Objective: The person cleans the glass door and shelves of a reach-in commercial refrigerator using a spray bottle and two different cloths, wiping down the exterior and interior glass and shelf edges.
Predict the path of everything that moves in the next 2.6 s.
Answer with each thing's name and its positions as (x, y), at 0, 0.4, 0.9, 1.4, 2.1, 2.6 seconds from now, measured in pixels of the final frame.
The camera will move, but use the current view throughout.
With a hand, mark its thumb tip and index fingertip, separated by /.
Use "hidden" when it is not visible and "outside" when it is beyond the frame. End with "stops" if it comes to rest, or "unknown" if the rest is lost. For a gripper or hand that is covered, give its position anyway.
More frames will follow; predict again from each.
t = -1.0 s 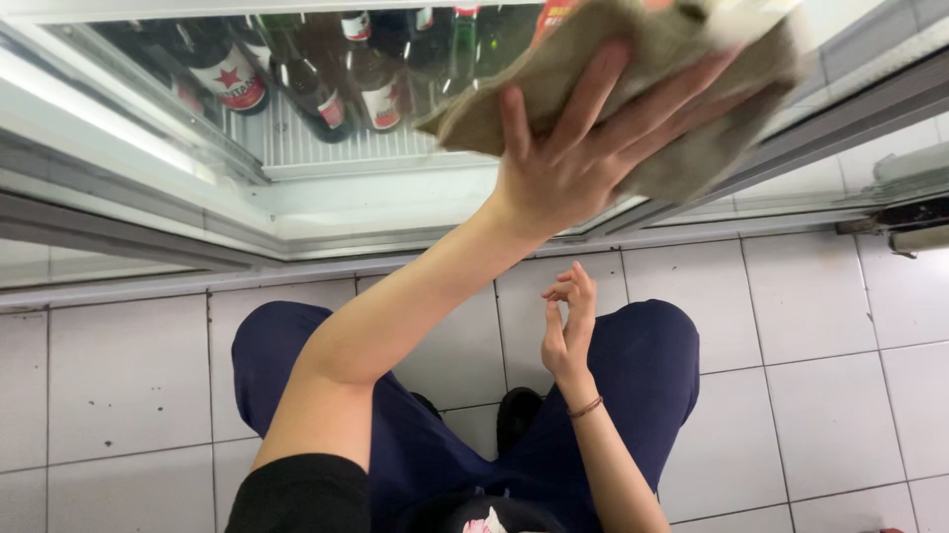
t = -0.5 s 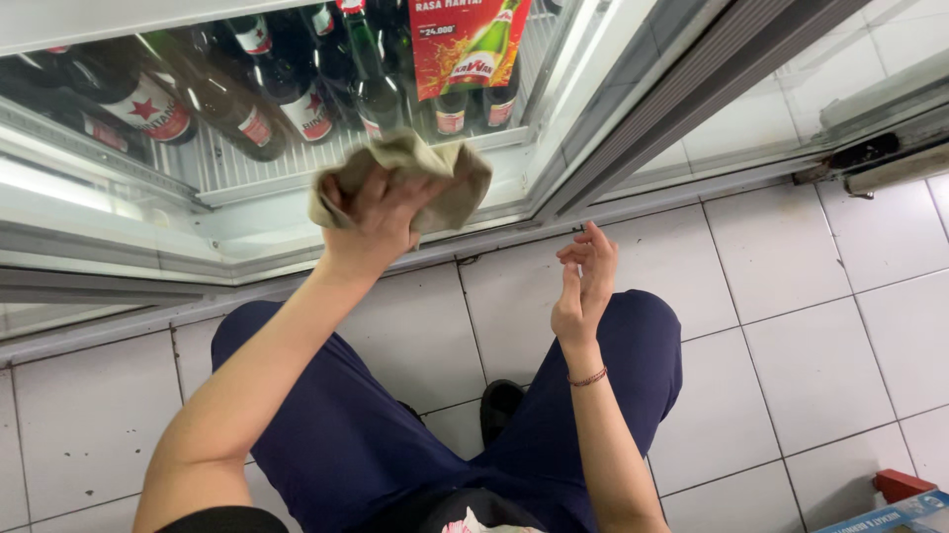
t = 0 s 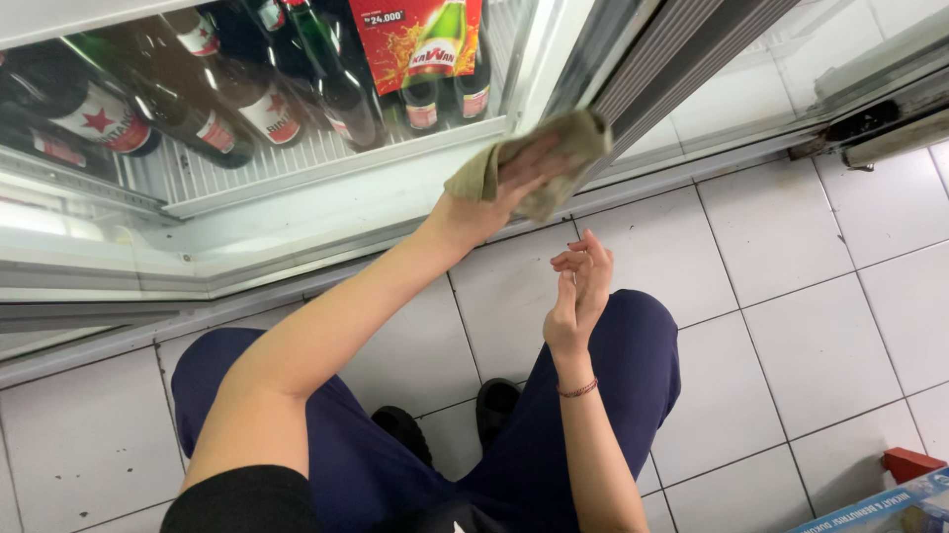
olive-beige cleaning cloth: (531, 166) (448, 170) (446, 226) (566, 129) (524, 290) (691, 216)
left hand: (521, 183)/(564, 159) (442, 190)/(480, 161) (435, 231)/(465, 210) (536, 153)/(580, 133) (515, 283)/(526, 261) (707, 285)/(708, 248)
right hand: (567, 275)/(581, 232) (544, 288)/(552, 248) (538, 288)/(543, 251) (546, 297)/(555, 263) (592, 291)/(596, 253) (770, 253)/(698, 205)

